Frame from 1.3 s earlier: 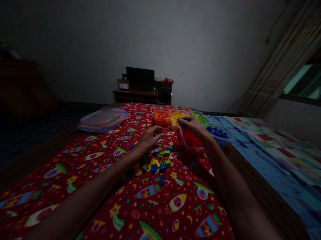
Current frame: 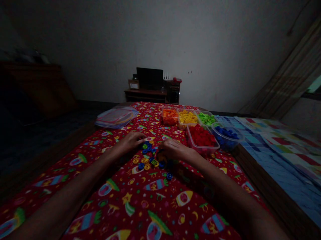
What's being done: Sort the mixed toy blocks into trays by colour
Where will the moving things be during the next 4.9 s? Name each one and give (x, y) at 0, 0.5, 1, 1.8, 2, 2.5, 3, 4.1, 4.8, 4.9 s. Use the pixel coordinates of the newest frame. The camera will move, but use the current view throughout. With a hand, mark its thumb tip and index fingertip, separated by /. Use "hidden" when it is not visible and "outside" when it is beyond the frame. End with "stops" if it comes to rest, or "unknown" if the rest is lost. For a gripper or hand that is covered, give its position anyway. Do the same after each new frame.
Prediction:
blue toy block: (146, 143) (142, 142) (156, 137) (176, 124) (215, 112) hidden hidden hidden hidden hidden
green toy block: hidden hidden hidden (174, 151) (174, 151) (174, 151) (169, 150) (190, 122) hidden hidden
left hand: (147, 141)/(148, 141) (144, 144)/(145, 141) (157, 136)/(156, 133) (158, 134)/(156, 128) (152, 131)/(153, 132) (145, 142)/(147, 141) (151, 152)/(157, 151) (156, 153)/(157, 153) (149, 147)/(153, 146) (147, 146)/(152, 145)
right hand: (162, 152)/(161, 153) (162, 149)/(162, 151) (160, 139)/(155, 134) (177, 127)/(174, 129) (213, 113)/(211, 111) (205, 117)/(203, 115) (172, 152)/(167, 152) (191, 124)/(188, 124) (174, 137)/(172, 141) (167, 145)/(167, 149)

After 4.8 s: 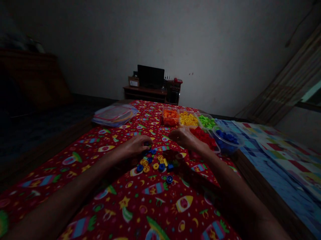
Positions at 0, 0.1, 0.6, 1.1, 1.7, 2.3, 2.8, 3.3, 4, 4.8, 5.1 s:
bunch of green toy blocks: (176, 163) (176, 162) (175, 160) (174, 157) (170, 158) (173, 150) (168, 154) (167, 150) (180, 134) hidden hidden
small green toy block: hidden (149, 146) (145, 148) (149, 146) (157, 151) (158, 152) (158, 152) (162, 146) hidden hidden hidden
left hand: (149, 148)/(153, 147) (147, 147)/(151, 146) (141, 149)/(146, 149) (147, 147)/(150, 145) (157, 154)/(159, 152) (157, 153)/(159, 153) (157, 153)/(160, 153) (161, 148)/(164, 144) (143, 131)/(144, 132) (140, 138)/(142, 140) (140, 138)/(142, 140)
right hand: (175, 139)/(173, 144) (168, 147)/(167, 152) (156, 155)/(157, 155) (179, 161)/(175, 163) (174, 162)/(170, 162) (174, 154)/(171, 153) (170, 160)/(167, 159) (160, 150)/(161, 148) (176, 137)/(175, 136) (201, 112)/(203, 111) (191, 119)/(189, 119)

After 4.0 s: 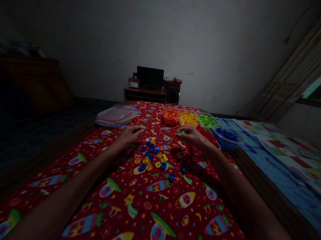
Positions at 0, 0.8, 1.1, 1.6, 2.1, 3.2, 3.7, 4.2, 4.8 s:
dark blue toy block: (184, 169) (184, 169) (184, 169) (172, 167) hidden hidden hidden hidden hidden
bunch of yellow toy blocks: (162, 157) (162, 157) (162, 157) (162, 157) (160, 152) (169, 145) (165, 145) (170, 139) (164, 145)
bunch of round yellow toy blocks: (147, 163) (147, 163) (147, 163) (147, 163) (147, 163) (156, 154) (158, 153) (157, 150) (155, 142)
left hand: (144, 131)/(145, 132) (142, 138)/(143, 140) (141, 138)/(144, 140) (148, 140)/(152, 137) (147, 139)/(152, 136) (156, 152)/(158, 153) (159, 155)/(160, 152) (159, 151)/(158, 153) (158, 144)/(157, 141)
right hand: (176, 136)/(176, 135) (201, 111)/(202, 110) (190, 118)/(189, 118) (173, 203)/(164, 173) (159, 152)/(157, 141) (169, 149)/(167, 148) (167, 148)/(166, 149) (171, 141)/(167, 139) (166, 148)/(163, 147)

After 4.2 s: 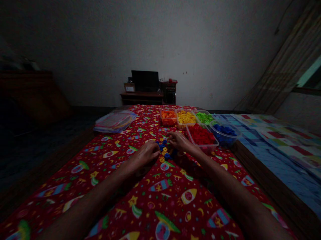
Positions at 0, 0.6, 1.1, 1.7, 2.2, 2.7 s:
bunch of yellow toy blocks: (169, 139) (164, 145) (164, 145) (184, 112) hidden hidden
bunch of round yellow toy blocks: (157, 151) (155, 143) (160, 144) hidden hidden hidden
left hand: (160, 151)/(159, 154) (158, 145)/(156, 142) (161, 144)/(162, 142) (152, 139)/(156, 140) (153, 153)/(154, 156) (154, 155)/(153, 158)
right hand: (170, 141)/(166, 139) (166, 148)/(163, 148) (159, 139)/(159, 145) (178, 109)/(182, 112) (180, 110)/(177, 113) (172, 150)/(169, 151)

